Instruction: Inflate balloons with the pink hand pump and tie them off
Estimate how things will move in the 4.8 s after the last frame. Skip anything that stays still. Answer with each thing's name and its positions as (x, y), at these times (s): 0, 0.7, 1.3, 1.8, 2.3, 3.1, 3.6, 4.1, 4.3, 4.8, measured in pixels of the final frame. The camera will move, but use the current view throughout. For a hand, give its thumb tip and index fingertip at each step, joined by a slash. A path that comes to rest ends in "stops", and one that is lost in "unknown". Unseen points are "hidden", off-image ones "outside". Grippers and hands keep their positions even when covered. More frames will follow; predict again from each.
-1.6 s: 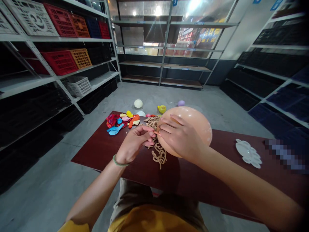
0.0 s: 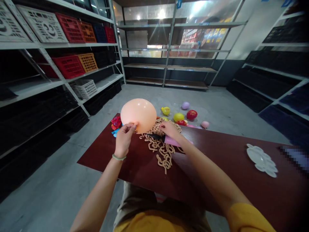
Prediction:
peach balloon: (139, 115) (155, 114) (168, 122) (189, 138) (183, 147) (186, 112) (185, 118) (179, 130) (179, 134) (180, 129)
beige string piece: hidden (183, 118) (155, 104) (162, 126) (165, 125) (171, 125) (169, 125) (182, 125) (180, 130) (179, 136)
left hand: (136, 125)/(136, 126) (144, 123)/(143, 125) (164, 131)/(163, 132) (164, 130)/(165, 128) (165, 127)/(163, 129) (170, 120)/(168, 123) (170, 123)/(167, 125) (172, 133)/(173, 127) (172, 138)/(176, 131) (174, 141)/(173, 139)
right hand: (160, 127)/(159, 130) (185, 112)/(183, 112) (161, 101)/(162, 102) (170, 122)/(167, 127) (173, 121)/(169, 124) (176, 139)/(164, 137) (169, 137)/(164, 138) (191, 125)/(190, 126) (191, 126)/(190, 130) (187, 129)/(186, 131)

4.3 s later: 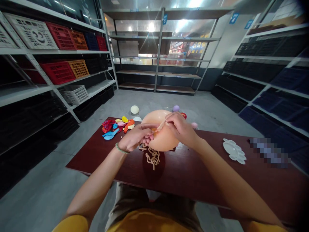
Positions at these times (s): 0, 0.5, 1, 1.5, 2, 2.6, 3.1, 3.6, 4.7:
peach balloon: (161, 130) (161, 125) (157, 125) (158, 124) (157, 124) (155, 123) (150, 122) (169, 139) (169, 141)
beige string piece: (161, 126) (160, 131) (160, 129) (158, 130) (154, 129) (154, 128) (156, 129) (156, 132) (153, 134)
left hand: (155, 133)/(158, 128) (157, 136)/(156, 135) (153, 139)/(155, 140) (153, 132)/(152, 136) (151, 126)/(147, 133) (154, 129)/(152, 133) (156, 133)/(156, 136) (157, 134)/(156, 139) (153, 129)/(155, 137)
right hand: (169, 122)/(167, 125) (166, 124)/(165, 126) (163, 126)/(162, 128) (163, 126)/(162, 126) (164, 130)/(161, 129) (159, 126)/(156, 128) (162, 124)/(158, 125) (157, 125)/(146, 118) (160, 127)/(160, 132)

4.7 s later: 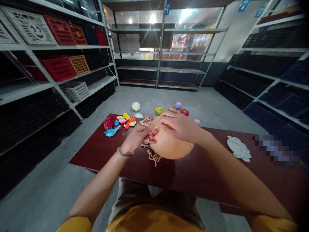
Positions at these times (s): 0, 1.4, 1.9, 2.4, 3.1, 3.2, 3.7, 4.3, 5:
peach balloon: (172, 138) (155, 119) (150, 113) (153, 118) (160, 119) (164, 116) (163, 115) (177, 107) (157, 115)
beige string piece: (154, 131) (153, 130) (151, 132) (155, 130) (159, 129) (161, 127) (165, 133) hidden hidden
left hand: (155, 126)/(156, 134) (154, 130)/(150, 130) (153, 132)/(151, 130) (152, 129)/(150, 130) (154, 127)/(153, 130) (158, 126)/(156, 130) (164, 132)/(162, 136) (163, 121)/(157, 108) (167, 105)/(167, 103)
right hand: (162, 124)/(162, 129) (158, 131)/(157, 134) (155, 130)/(155, 130) (163, 127)/(160, 130) (169, 130)/(164, 129) (170, 126)/(165, 125) (184, 120)/(190, 111) (193, 113)/(208, 104) (187, 107)/(186, 105)

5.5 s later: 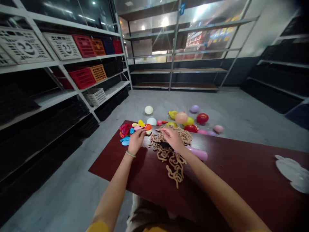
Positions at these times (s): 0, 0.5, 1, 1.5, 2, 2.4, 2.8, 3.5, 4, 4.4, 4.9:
light blue balloon: (126, 140) (127, 140) (138, 145) (173, 145) (159, 131) (144, 132) (153, 133) (164, 139) (174, 142) (171, 144) (120, 126)
pink hand pump: (194, 153) (194, 153) (194, 153) (187, 151) (180, 149) (182, 148) (192, 157) (211, 171) (212, 173) (200, 169) (174, 169)
left hand: (144, 132)/(146, 131) (121, 139)/(123, 138) (124, 140)/(127, 140) (169, 146)/(178, 149) (164, 134)/(166, 132) (155, 132)/(151, 128) (161, 134)/(158, 129) (177, 139)/(172, 134) (187, 142)/(181, 138) (177, 140)/(181, 145) (130, 128)/(134, 133)
right hand: (162, 132)/(159, 130) (134, 138)/(129, 135) (140, 140)/(137, 140) (176, 146)/(174, 146) (187, 154)/(184, 145) (190, 157)/(187, 146) (200, 172)/(194, 153) (222, 189)/(214, 167) (223, 189)/(216, 167) (204, 184)/(206, 160) (183, 182)/(177, 162)

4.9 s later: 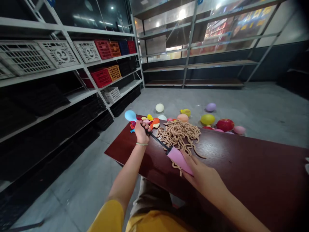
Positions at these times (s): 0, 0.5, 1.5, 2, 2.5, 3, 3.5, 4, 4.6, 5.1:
light blue balloon: (130, 116) (143, 117) (153, 119) (140, 118) (149, 118) (137, 113) (151, 103) (147, 99) (137, 93) (159, 105)
pink hand pump: (178, 159) (180, 158) (182, 158) (190, 168) (179, 140) (183, 145) (182, 143) (185, 144) (182, 144) (187, 145)
left hand: (139, 118)/(142, 123) (149, 122)/(152, 126) (159, 127)/(161, 132) (146, 120)/(148, 125) (158, 120)/(160, 124) (150, 117)/(152, 121) (158, 111)/(160, 116) (160, 110)/(163, 116) (147, 104)/(150, 109) (168, 117)/(170, 122)
right hand: (185, 169)/(180, 150) (187, 168)/(186, 150) (187, 170)/(185, 151) (200, 180)/(194, 162) (186, 149)/(183, 137) (189, 151)/(186, 141) (188, 152)/(188, 138) (190, 152)/(191, 138) (188, 154)/(188, 139) (191, 153)/(191, 138)

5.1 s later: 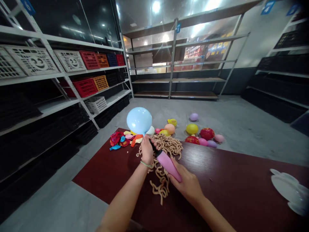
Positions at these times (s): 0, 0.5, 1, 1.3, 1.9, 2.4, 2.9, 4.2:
light blue balloon: (139, 121) (111, 118) (131, 126) (114, 110) (141, 112) (112, 106) (147, 113) (112, 119)
pink hand pump: (167, 164) (161, 167) (161, 166) (161, 167) (166, 164) (164, 165) (166, 163) (160, 167)
left hand: (148, 133)/(150, 139) (126, 125)/(129, 130) (142, 135)/(143, 140) (126, 124)/(129, 129) (148, 130)/(150, 137) (126, 116)/(129, 122) (148, 128)/(151, 135) (127, 125)/(129, 131)
right hand: (172, 173)/(171, 157) (167, 177)/(166, 160) (168, 177)/(166, 159) (167, 179)/(165, 161) (171, 174)/(172, 157) (169, 175)/(169, 158) (171, 173)/(172, 157) (166, 179)/(163, 163)

